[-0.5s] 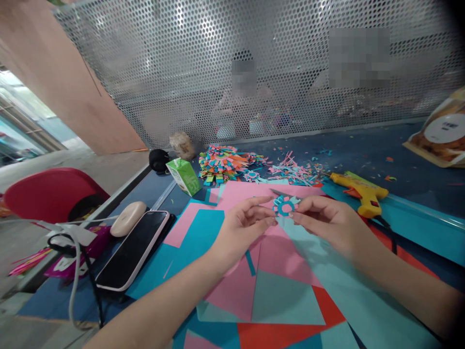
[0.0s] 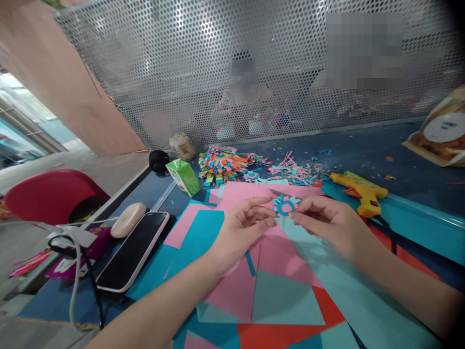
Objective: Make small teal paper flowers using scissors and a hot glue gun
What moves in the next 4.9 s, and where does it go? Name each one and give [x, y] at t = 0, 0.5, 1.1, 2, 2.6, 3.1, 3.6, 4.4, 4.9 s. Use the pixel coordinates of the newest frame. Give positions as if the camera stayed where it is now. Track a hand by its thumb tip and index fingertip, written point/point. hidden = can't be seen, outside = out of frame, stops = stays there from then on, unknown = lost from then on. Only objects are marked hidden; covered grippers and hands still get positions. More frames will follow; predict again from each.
teal and pink paper flower: [286, 207] [285, 207] [284, 208] [285, 209] [284, 208] [284, 210] [289, 201] [283, 225] [320, 171]
left hand: [278, 220]/[273, 201] [280, 222]/[275, 196] [278, 224]/[275, 197] [283, 220]/[276, 221] [272, 215]/[271, 219] [268, 215]/[269, 216] [264, 205]/[261, 211] [292, 236]/[284, 228] [275, 231]/[269, 223]
right hand: [288, 214]/[297, 219] [287, 215]/[296, 220] [287, 217]/[298, 222] [290, 214]/[291, 219] [291, 217]/[294, 223] [286, 219]/[296, 228] [292, 208]/[297, 220] [293, 236]/[289, 237] [319, 180]/[316, 185]

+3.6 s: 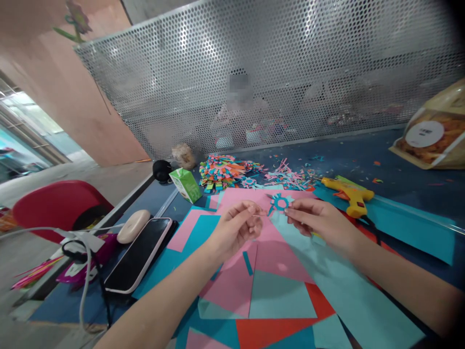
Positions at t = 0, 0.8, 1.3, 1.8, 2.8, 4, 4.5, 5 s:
teal and pink paper flower: [280, 204] [275, 223] [307, 176] [314, 177] [276, 245] stops
left hand: [258, 207]/[256, 213] [284, 235]/[278, 229] [267, 229]/[262, 223] unknown
right hand: [284, 210]/[289, 222] [283, 234]/[282, 236] [308, 185]/[307, 189] [320, 182]/[319, 186] [294, 229]/[276, 229] [297, 215]/[289, 223] [300, 217]/[288, 221] [291, 217]/[284, 222]

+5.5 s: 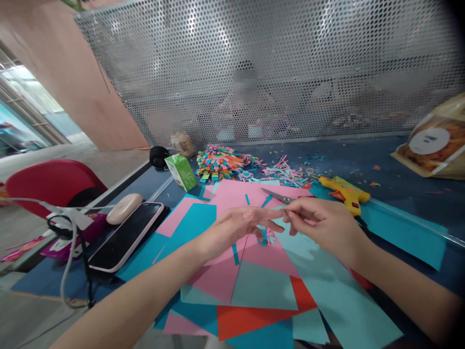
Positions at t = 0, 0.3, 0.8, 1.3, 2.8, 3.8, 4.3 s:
left hand: [257, 211]/[287, 216] [254, 207]/[285, 212] [250, 202]/[278, 204] [261, 216]/[289, 211] [227, 187]/[276, 197] [220, 187]/[278, 202] [227, 189]/[282, 207]
right hand: [290, 215]/[285, 221] [292, 209]/[285, 212] [285, 210]/[279, 211] [285, 211]/[283, 213] [299, 211]/[290, 211] [291, 216]/[277, 216] [289, 223]/[277, 223]

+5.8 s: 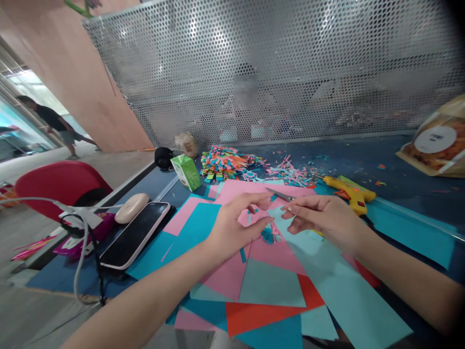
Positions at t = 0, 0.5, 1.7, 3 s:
left hand: [273, 222]/[276, 197] [280, 228]/[286, 216] [280, 223]/[279, 213] [233, 184]/[247, 184]
right hand: [289, 208]/[285, 211] [277, 221]/[278, 198] [305, 195]/[273, 190] [306, 200]/[317, 220]

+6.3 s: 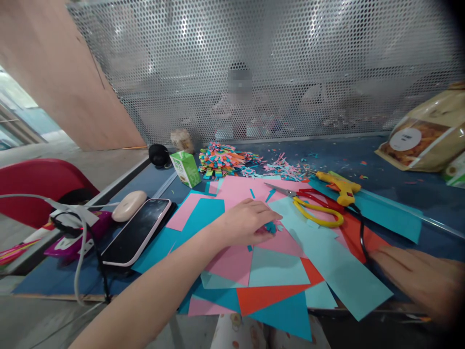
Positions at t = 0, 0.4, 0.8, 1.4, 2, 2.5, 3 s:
teal and pink paper flower: [270, 228] [270, 220] [272, 224] [273, 223] [274, 222] [273, 218] [272, 213]
left hand: [275, 237]/[282, 222] [270, 226]/[279, 216] [264, 211]/[273, 209] [276, 230]/[288, 220] [270, 221]/[289, 199] [272, 221]/[303, 213] [272, 211]/[267, 176]

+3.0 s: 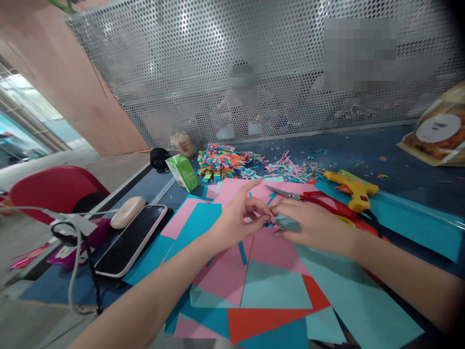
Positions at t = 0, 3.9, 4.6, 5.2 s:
yellow hot glue gun: [355, 187] [349, 185] [378, 161] hidden
left hand: [269, 220]/[263, 181] [229, 220]/[253, 210] [243, 209]/[252, 212] [245, 208]/[255, 209]
right hand: [279, 230]/[270, 222] [336, 191]/[356, 199] [377, 166]/[364, 169] unknown

